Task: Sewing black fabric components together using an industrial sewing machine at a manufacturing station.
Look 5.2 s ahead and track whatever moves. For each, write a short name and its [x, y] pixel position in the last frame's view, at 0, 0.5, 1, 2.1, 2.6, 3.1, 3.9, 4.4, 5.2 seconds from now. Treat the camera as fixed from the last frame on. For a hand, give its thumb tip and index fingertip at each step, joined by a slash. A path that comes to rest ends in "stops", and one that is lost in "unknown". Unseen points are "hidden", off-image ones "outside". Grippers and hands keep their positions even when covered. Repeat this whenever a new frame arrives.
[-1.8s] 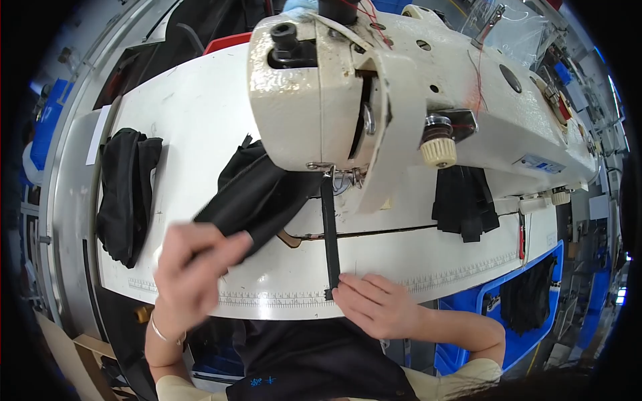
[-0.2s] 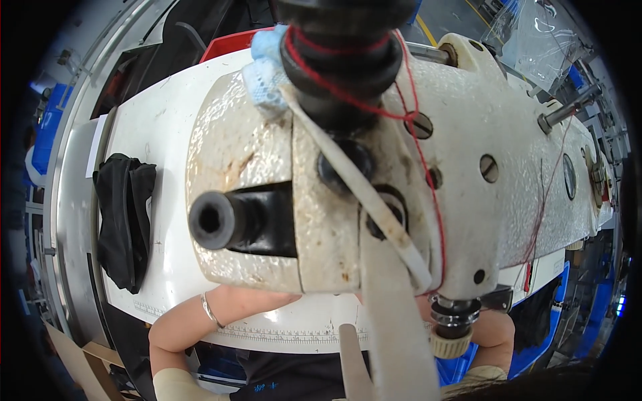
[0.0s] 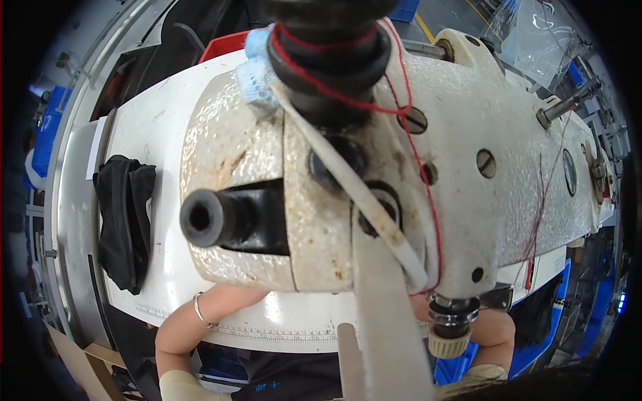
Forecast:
black fabric pouch lining with zipper: hidden hidden hidden hidden [243, 159] [243, 301] [474, 310] hidden hidden
left hand: [293, 280]/[309, 266] [290, 291]/[306, 278] [296, 286]/[313, 273] [298, 266]/[310, 255] [305, 238]/[311, 223] [332, 386]/[327, 372] [319, 323]/[338, 309] [298, 331]/[304, 321] [127, 258]/[110, 237]
right hand: [347, 281]/[351, 273] [352, 279]/[348, 262] [353, 289]/[346, 267] [351, 271]/[345, 264] [365, 254]/[356, 243] [288, 293]/[272, 282] [456, 335]/[468, 317] [476, 332]/[477, 326] [124, 206]/[132, 208]

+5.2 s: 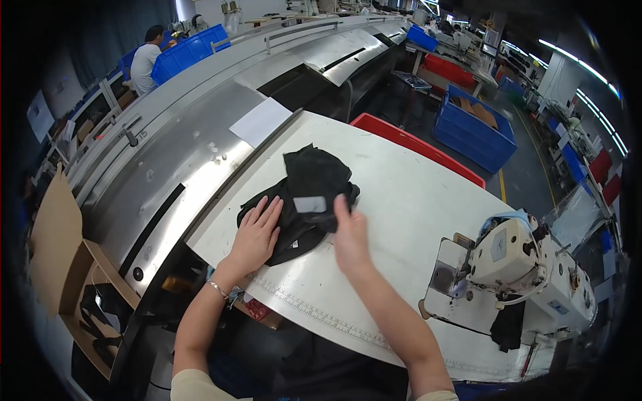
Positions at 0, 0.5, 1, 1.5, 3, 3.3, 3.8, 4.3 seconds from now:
black fabric pouch lining with white label: [317, 185] [415, 273] [384, 300] [389, 308] [436, 293] stops
black zipper strip: hidden hidden hidden hidden hidden hidden [509, 387] [435, 375]
left hand: [273, 226]/[273, 198] [332, 239]/[334, 235] [391, 301]/[392, 291] [424, 265]/[430, 260] [442, 326]/[452, 320] [479, 333]/[498, 325] [521, 310]/[514, 311] [431, 377]/[443, 362]
right hand: [344, 196]/[331, 201] [384, 325]/[384, 300] [340, 382]/[333, 361] [390, 335]/[388, 311] [509, 281]/[512, 270] [516, 293]/[519, 281] [513, 386]/[518, 370] [431, 393]/[445, 368]

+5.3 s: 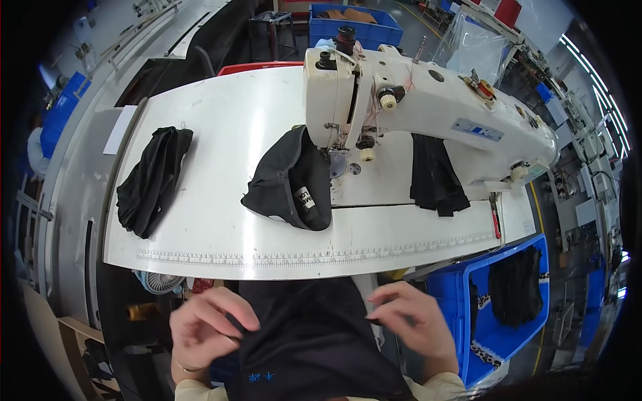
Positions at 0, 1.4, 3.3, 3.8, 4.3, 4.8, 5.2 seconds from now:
black fabric pouch lining with white label: [291, 182] [234, 161] [225, 165] [237, 161] [244, 157] [272, 159] [265, 177]
black zipper strip: [306, 323] [340, 250] [333, 240] [333, 227] [336, 230] [326, 235] [331, 231]
left hand: [237, 337]/[229, 324] [315, 216]/[324, 203] [305, 221]/[320, 208] [308, 214]/[320, 202] [304, 214]/[318, 193] [312, 194]/[319, 181] [310, 205]/[322, 188]
right hand: [385, 324]/[376, 308] [349, 221]/[347, 215] [339, 218]/[335, 203] [338, 203]/[336, 203] [350, 215]/[337, 199] [343, 232]/[330, 219] [346, 220]/[339, 208]

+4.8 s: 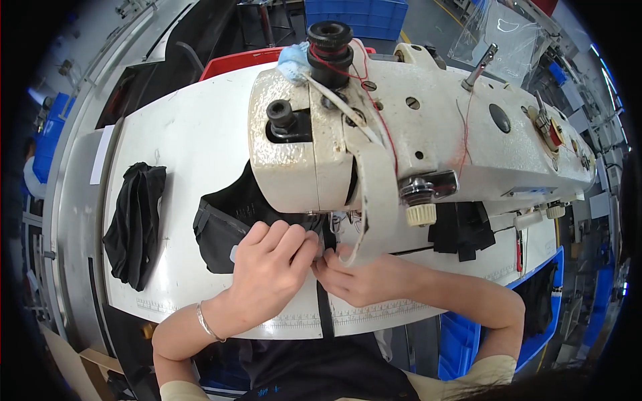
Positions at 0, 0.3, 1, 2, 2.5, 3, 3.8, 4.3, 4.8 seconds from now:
black fabric pouch lining with white label: [246, 221] [242, 239] [243, 264] [275, 207] [276, 215] [273, 252] [278, 260] stops
black zipper strip: [323, 286] [328, 281] [329, 295] [327, 282] [335, 281] [334, 276] stops
left hand: [301, 253]/[308, 239] [301, 259]/[314, 238] [305, 278]/[317, 261] [274, 259]/[269, 249] [275, 266]/[267, 263] [288, 339]/[300, 317] [306, 339]/[317, 325] [301, 338]/[314, 321] [308, 338]/[324, 321]
right hand: [343, 280]/[327, 268] [346, 266]/[337, 254] [345, 291]/[334, 277] [333, 333]/[318, 322] [331, 365]/[320, 318] [354, 354]/[340, 340] [349, 349]/[340, 334] [348, 350]/[339, 334] [346, 353]/[338, 336]

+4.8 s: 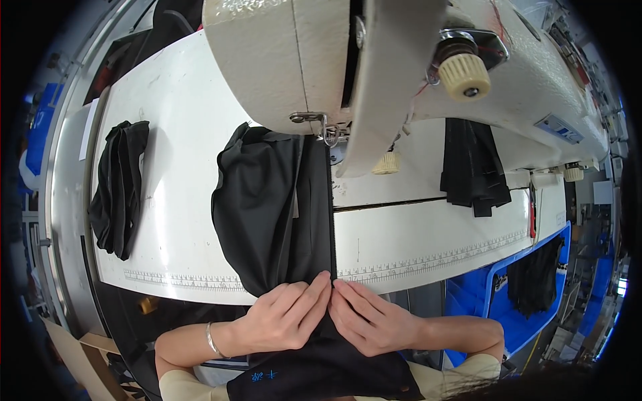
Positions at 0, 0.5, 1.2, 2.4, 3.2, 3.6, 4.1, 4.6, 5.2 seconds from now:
black fabric pouch lining with white label: [271, 209] [272, 209] hidden hidden [214, 84] [234, 188] [189, 209] [188, 200] [192, 157]
black zipper strip: [331, 231] [331, 227] [330, 232] [353, 238] [369, 233] [287, 211] [294, 240] [292, 250] [318, 242]
left hand: [304, 305]/[322, 285] [306, 301]/[322, 281] [291, 202]/[308, 188] [293, 215]/[309, 195] [286, 178]/[300, 164] [279, 261]/[308, 235] [257, 231]/[245, 196] [284, 196]/[283, 182] [290, 146]/[300, 123]
right hand: [347, 323]/[338, 302] [348, 323]/[340, 303] [338, 244]/[328, 227] [354, 206]/[342, 185] [344, 197]/[336, 182] [330, 332]/[299, 315] [288, 181]/[286, 184] [317, 248]/[294, 230] [344, 221]/[324, 211]

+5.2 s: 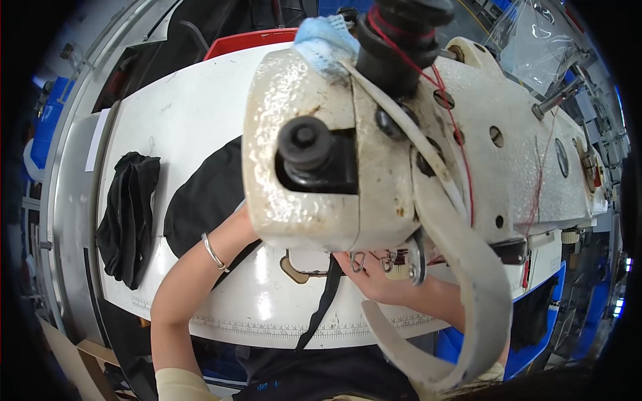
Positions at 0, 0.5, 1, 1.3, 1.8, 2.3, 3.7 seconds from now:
black fabric pouch lining with white label: [208, 206] [214, 202] [234, 214] [243, 238] [223, 238] [242, 254] [196, 238]
black zipper strip: [327, 296] [331, 301] [336, 303] [339, 323] [339, 323] [336, 293] [334, 304]
left hand: [306, 203]/[318, 181] [289, 235]/[306, 205] [206, 254]/[201, 241] [184, 296]/[197, 288] [154, 214]/[161, 203] [306, 291]/[317, 261] [297, 264]/[310, 243]
right hand: [352, 275]/[333, 262] [358, 296]/[334, 277] [334, 381]/[323, 377] [264, 246]/[258, 220] [279, 267]/[270, 256] [344, 348]/[323, 328] [338, 279]/[338, 267]

